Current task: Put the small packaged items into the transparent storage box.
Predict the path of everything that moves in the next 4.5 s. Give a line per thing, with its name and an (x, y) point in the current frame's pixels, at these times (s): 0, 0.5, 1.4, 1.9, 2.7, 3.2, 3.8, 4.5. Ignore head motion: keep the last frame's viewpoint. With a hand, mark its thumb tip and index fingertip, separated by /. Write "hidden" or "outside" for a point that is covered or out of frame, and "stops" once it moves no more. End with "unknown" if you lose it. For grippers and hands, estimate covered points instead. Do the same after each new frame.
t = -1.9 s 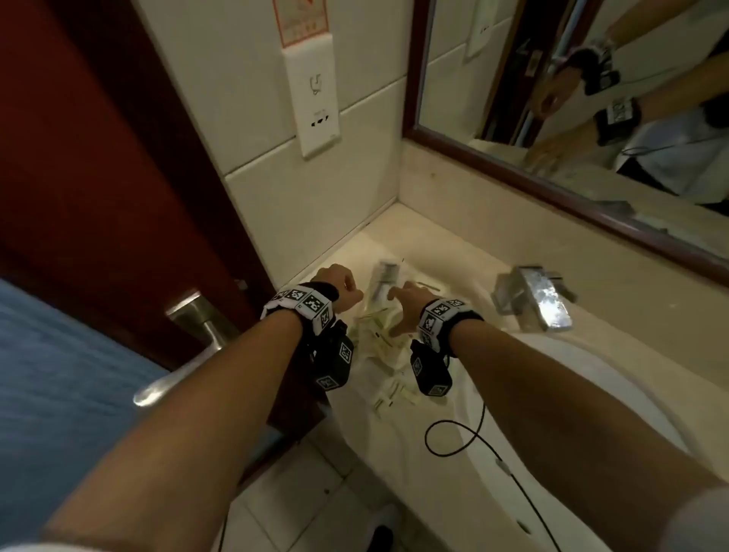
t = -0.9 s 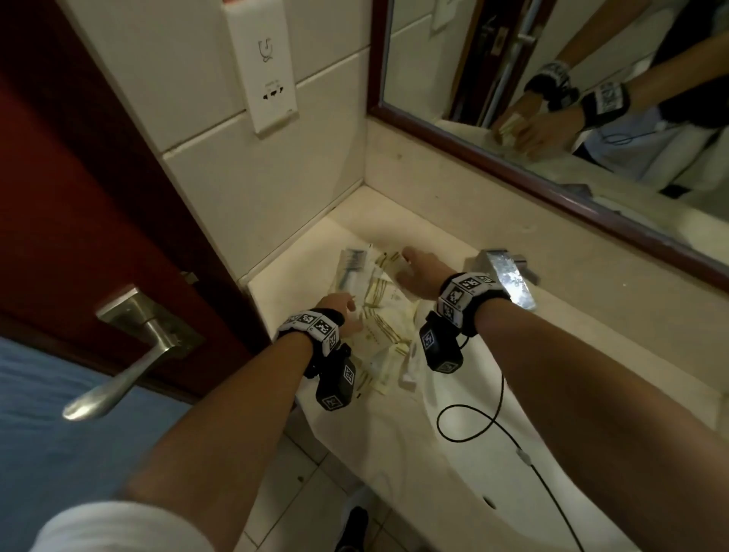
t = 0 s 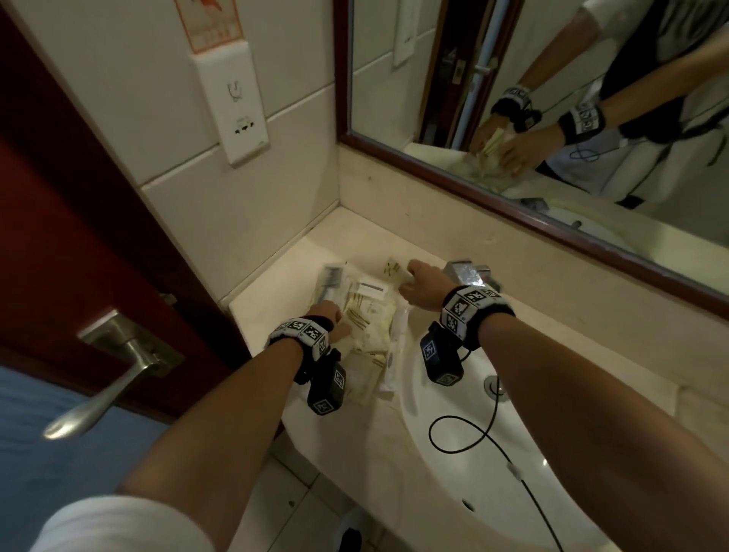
small white sachet with gold stripes: (396, 271) (496, 278) outside outside outside outside outside outside
small white sachet with gold stripes: (339, 330) (439, 281) outside outside outside outside outside outside
left hand: (349, 326)/(333, 323) (433, 284)/(420, 276) outside outside outside/(725, 464) outside/(717, 460) outside outside
right hand: (399, 286)/(407, 281) (492, 293)/(518, 286) outside outside outside outside outside outside

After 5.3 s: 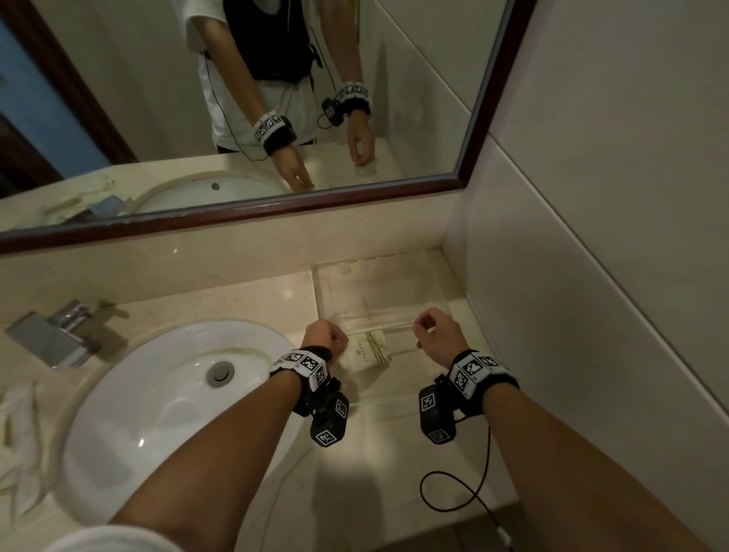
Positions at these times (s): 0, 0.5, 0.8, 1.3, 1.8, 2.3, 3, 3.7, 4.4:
small white sachet with gold stripes: (377, 338) (377, 338) (344, 325) (348, 326) (349, 339) (347, 337) (349, 335) (341, 337) hidden
small white sachet with gold stripes: (363, 352) (371, 350) (366, 335) (370, 338) (372, 345) (373, 341) (373, 339) (361, 339) (361, 339)
left hand: (341, 341)/(345, 342) (370, 376)/(376, 372) (368, 371)/(378, 368) (367, 376)/(375, 373) (367, 387)/(379, 374) (364, 392)/(371, 351) (379, 386)/(392, 355) (366, 370)/(371, 356) (249, 351)/(253, 349)
right hand: (416, 326)/(416, 328) (413, 325)/(413, 327) (416, 325)/(416, 327) (412, 321)/(412, 323) (415, 326)/(414, 327) (420, 327)/(419, 328) (427, 326)/(426, 327) (417, 314)/(416, 315) (305, 310)/(307, 313)

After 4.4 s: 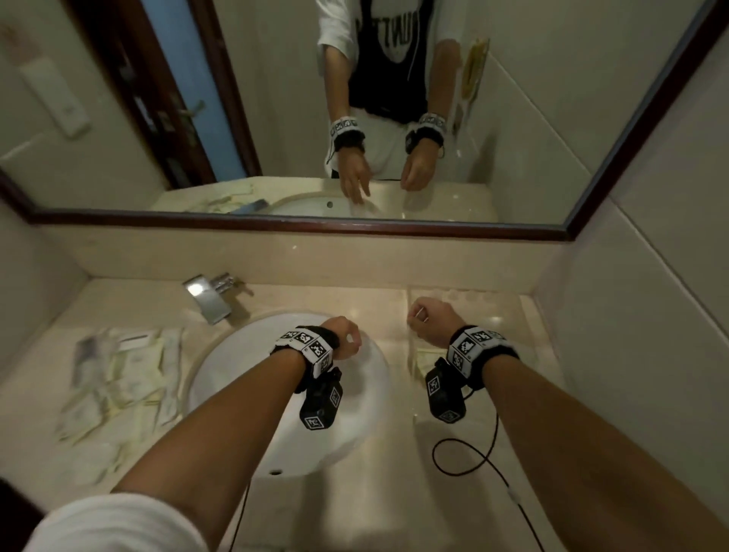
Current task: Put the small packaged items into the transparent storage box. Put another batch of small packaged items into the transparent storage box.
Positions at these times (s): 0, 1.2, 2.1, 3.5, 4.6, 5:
flat white packet with gold stripes: hidden (112, 390) (125, 387) (380, 342) (457, 373) (448, 366)
flat white packet with gold stripes: hidden (66, 412) (87, 402) (307, 346) (396, 358) (398, 354)
left hand: (356, 342)/(357, 342) (53, 429)/(64, 416) (91, 420)/(79, 387) (304, 343)/(296, 336) (394, 357)/(379, 351) (397, 352)/(387, 347)
right hand: (409, 318)/(411, 321) (121, 394)/(132, 377) (130, 396)/(146, 376) (383, 353)/(388, 345) (465, 380)/(473, 376) (459, 374)/(462, 368)

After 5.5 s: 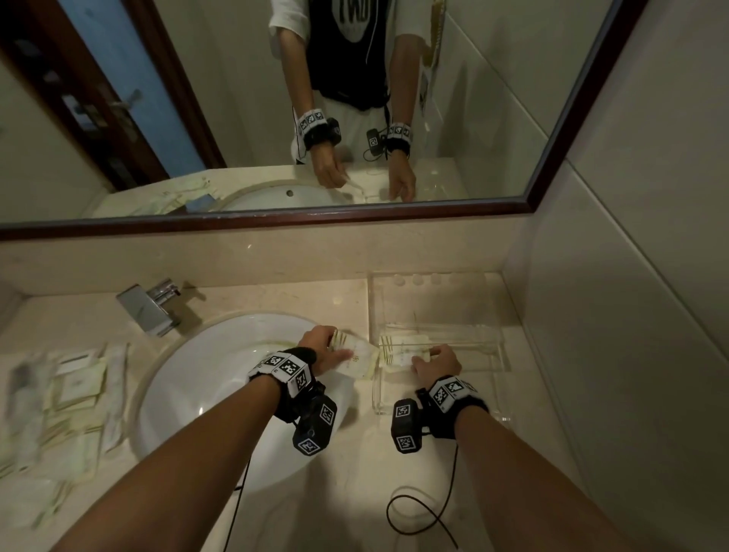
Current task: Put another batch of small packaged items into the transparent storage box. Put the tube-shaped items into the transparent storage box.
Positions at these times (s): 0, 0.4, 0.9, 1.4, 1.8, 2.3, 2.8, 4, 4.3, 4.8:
flat white packet with gold stripes: (402, 352) (419, 356) hidden hidden hidden hidden hidden hidden hidden hidden
flat white packet with gold stripes: (357, 354) (383, 357) (409, 357) stops
left hand: (351, 351)/(343, 350) (375, 359)/(372, 355) (402, 373)/(400, 365) (387, 380)/(394, 371) (391, 358)/(397, 367) (389, 354)/(387, 368) (398, 364)/(381, 366) (185, 367)/(173, 367) (92, 409)/(82, 411) outside
right hand: (414, 360)/(429, 356) (449, 355)/(460, 354) (484, 354)/(491, 349) (479, 350)/(483, 345) (474, 349)/(478, 342) (473, 346)/(476, 339) (466, 342)/(468, 336) (256, 339)/(262, 326) (174, 361)/(181, 350) (91, 417)/(107, 399)

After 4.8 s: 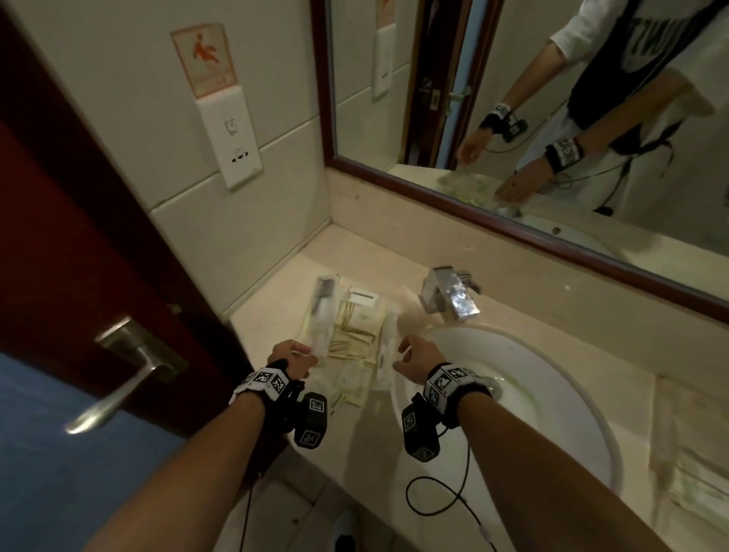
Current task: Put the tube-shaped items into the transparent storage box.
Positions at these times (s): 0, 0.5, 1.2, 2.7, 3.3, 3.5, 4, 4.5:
pale translucent packet with gold stripes: (355, 384) (343, 379) hidden (390, 365) (441, 363) (498, 382) (699, 492) outside
pale translucent packet with gold stripes: (326, 390) (326, 390) (319, 393) (340, 352) (388, 340) (436, 351) (611, 428) (725, 487)
left hand: (316, 360)/(309, 356) (299, 374)/(294, 371) (314, 389)/(300, 378) (336, 360)/(321, 360) (385, 349)/(370, 351) (431, 359)/(421, 348) (606, 436)/(586, 414) (719, 494)/(692, 472)
right hand: (393, 362)/(401, 352) (348, 384)/(358, 355) (353, 355)/(370, 357) (405, 365)/(397, 355) (457, 358)/(457, 355) (514, 381)/(517, 375) outside outside

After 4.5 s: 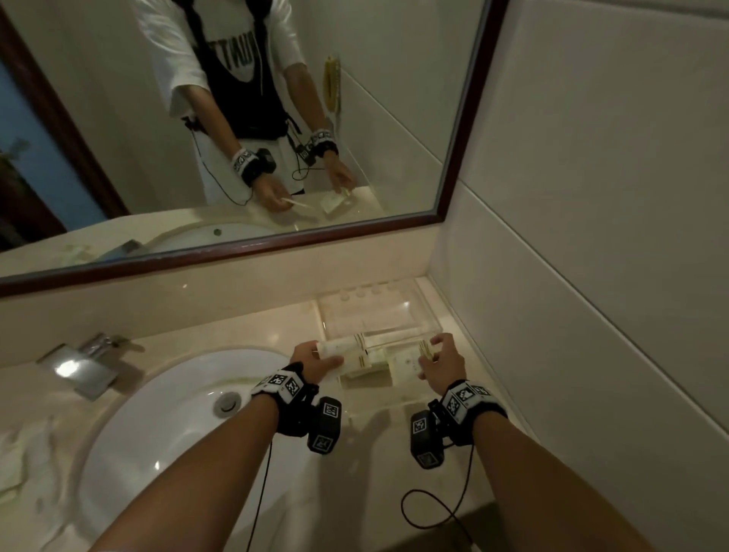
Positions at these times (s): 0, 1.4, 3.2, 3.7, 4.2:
pale translucent packet with gold stripes: (408, 363) (412, 348) (421, 344) stops
pale translucent packet with gold stripes: (343, 352) (366, 335) (402, 352) (394, 347) (395, 345)
left hand: (340, 360)/(330, 356) (362, 345)/(357, 341) (405, 358)/(397, 361) (403, 346)/(400, 355) (405, 357)/(409, 359)
right hand: (424, 357)/(431, 345) (431, 351)/(435, 348) (461, 337)/(461, 341) (464, 341)/(465, 343) (453, 332)/(453, 336)

